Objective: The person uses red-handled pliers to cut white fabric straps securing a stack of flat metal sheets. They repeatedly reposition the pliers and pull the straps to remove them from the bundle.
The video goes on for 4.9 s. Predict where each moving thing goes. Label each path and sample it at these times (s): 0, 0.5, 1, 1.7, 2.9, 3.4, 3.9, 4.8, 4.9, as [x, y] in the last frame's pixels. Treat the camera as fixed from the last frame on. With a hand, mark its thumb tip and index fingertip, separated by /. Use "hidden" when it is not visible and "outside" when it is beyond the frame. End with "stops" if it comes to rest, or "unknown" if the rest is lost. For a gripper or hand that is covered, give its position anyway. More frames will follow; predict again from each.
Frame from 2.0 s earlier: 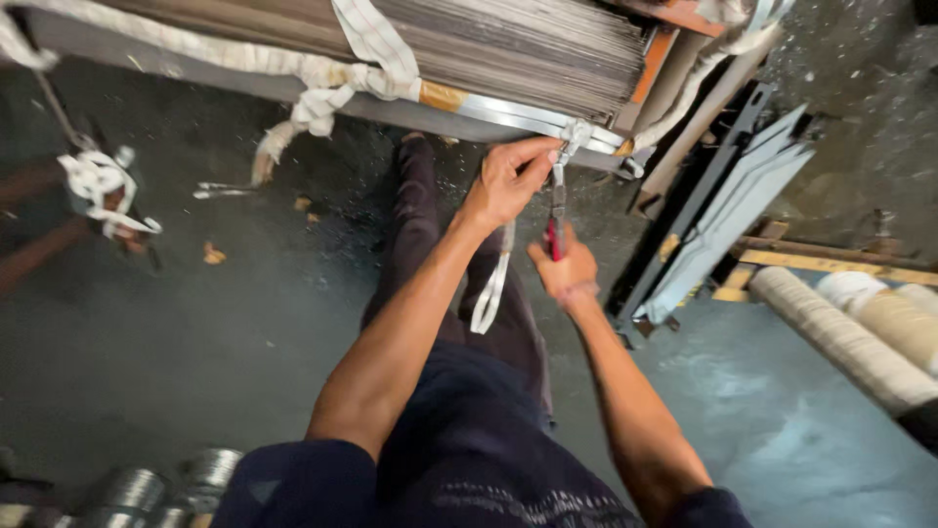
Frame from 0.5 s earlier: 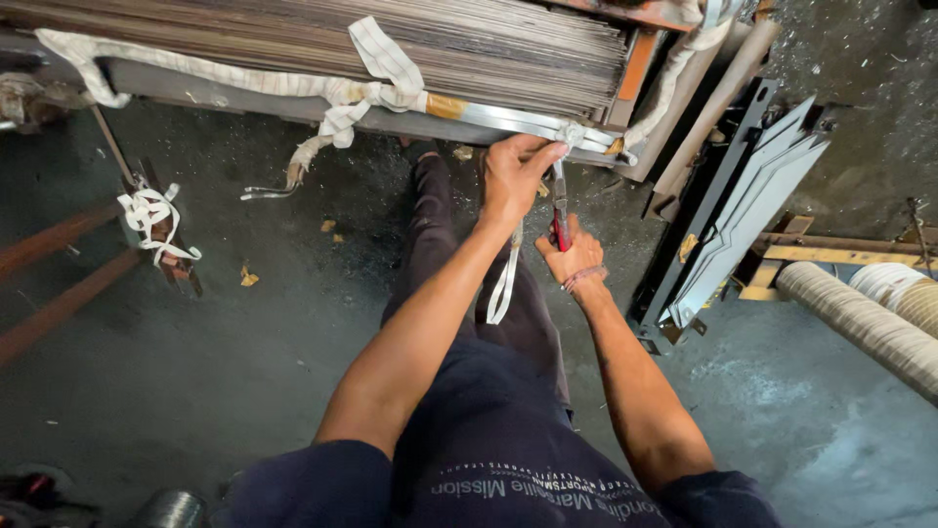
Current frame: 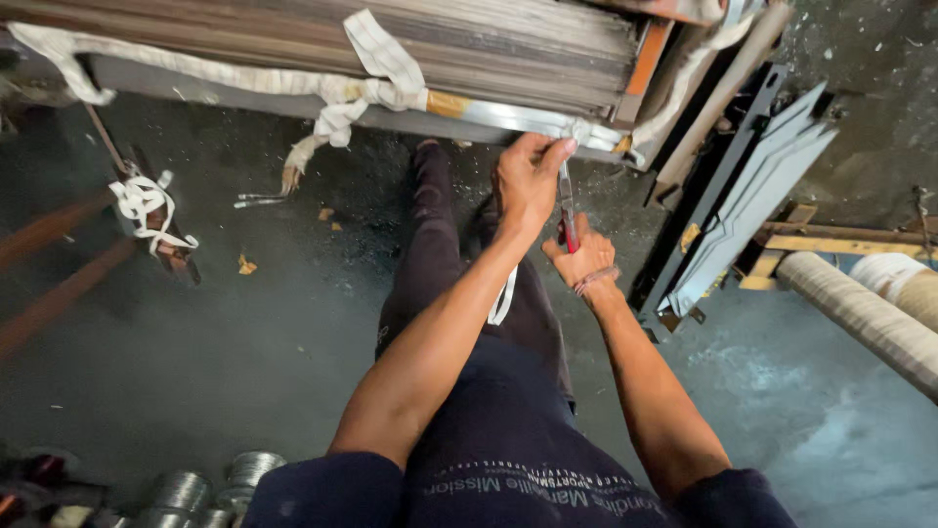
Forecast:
red-handled pliers: [567, 220] [560, 214] [568, 219] [609, 265] [773, 11] outside [818, 83] [819, 192] [812, 241]
white fabric-wrapped strap end: [682, 81] [682, 81] [682, 81] [682, 81] [699, 60] [711, 58] [696, 100] [688, 172] [686, 192]
left hand: [570, 141]/[559, 144] [557, 134]/[552, 141] [563, 131]/[553, 138] [577, 133]/[587, 125] [597, 92]/[593, 120] [599, 72]/[594, 119] [590, 80]/[586, 124] [573, 73]/[578, 123] [574, 73]/[579, 122]
right hand: [546, 243]/[569, 229] [540, 245]/[570, 226] [548, 239]/[572, 227] [601, 288]/[615, 278] outside outside [727, 86]/[719, 72] [702, 179]/[744, 179] [712, 192]/[760, 189]

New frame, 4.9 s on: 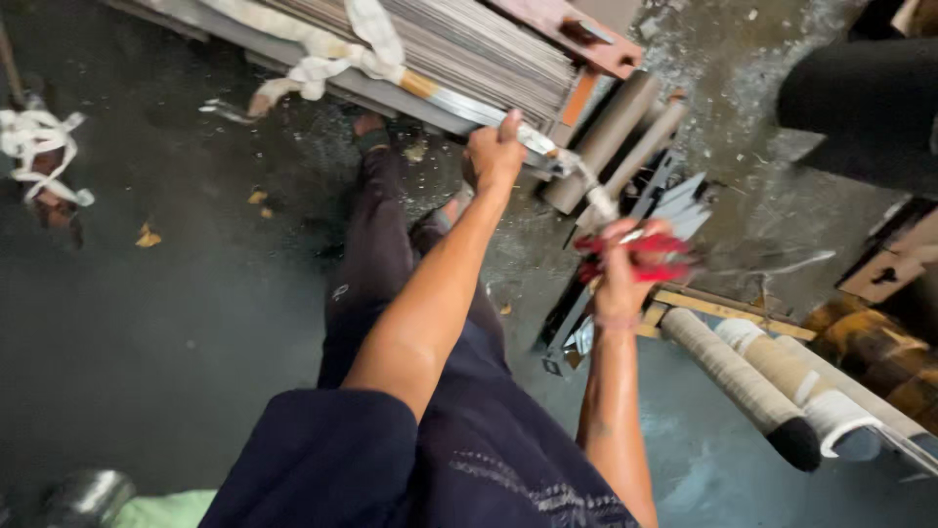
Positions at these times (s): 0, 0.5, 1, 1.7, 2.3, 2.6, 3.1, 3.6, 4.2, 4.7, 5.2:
red-handled pliers: [682, 257] [722, 219] [728, 212] [720, 265] [525, 337] [476, 356] [462, 380] [564, 387] [645, 364] [780, 220] outside
white fabric-wrapped strap end: [596, 195] [604, 186] [606, 184] [611, 166] stops
steel knife: hidden hidden hidden hidden hidden hidden hidden [546, 275] [664, 306] [759, 159] outside
left hand: [522, 103]/[521, 147] [517, 117]/[529, 137] [523, 147]/[530, 136] [500, 136]/[507, 131] outside outside outside [513, 306]/[514, 274] [641, 339]/[629, 322] [766, 203]/[745, 205] outside
right hand: [616, 210]/[650, 213] [644, 215]/[678, 208] [650, 211]/[682, 205] [661, 237]/[676, 253] [501, 352]/[518, 350] [442, 375]/[459, 375] [437, 369]/[446, 367] [535, 375]/[542, 384] [612, 349]/[629, 353] [726, 220]/[740, 226] outside

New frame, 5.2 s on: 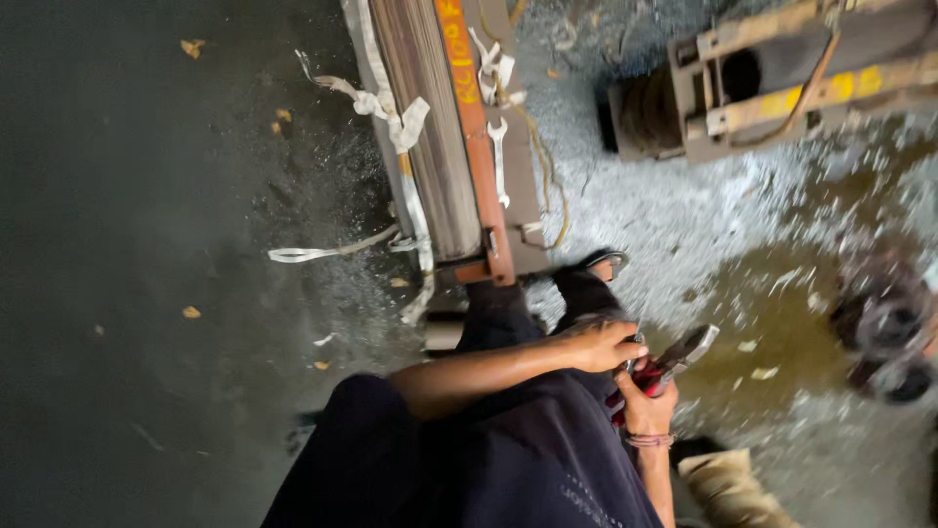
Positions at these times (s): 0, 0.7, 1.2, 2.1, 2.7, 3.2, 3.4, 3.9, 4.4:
red-handled pliers: [663, 370] [789, 239] [709, 72] outside outside outside outside outside outside
steel knife: [635, 349] [756, 211] [691, 45] outside outside outside outside hidden hidden
left hand: [643, 351]/[629, 342] [720, 146]/[710, 144] outside outside outside outside outside outside outside
right hand: [619, 371]/[634, 367] [749, 257]/[765, 253] [675, 69]/[690, 82] outside outside outside outside outside outside

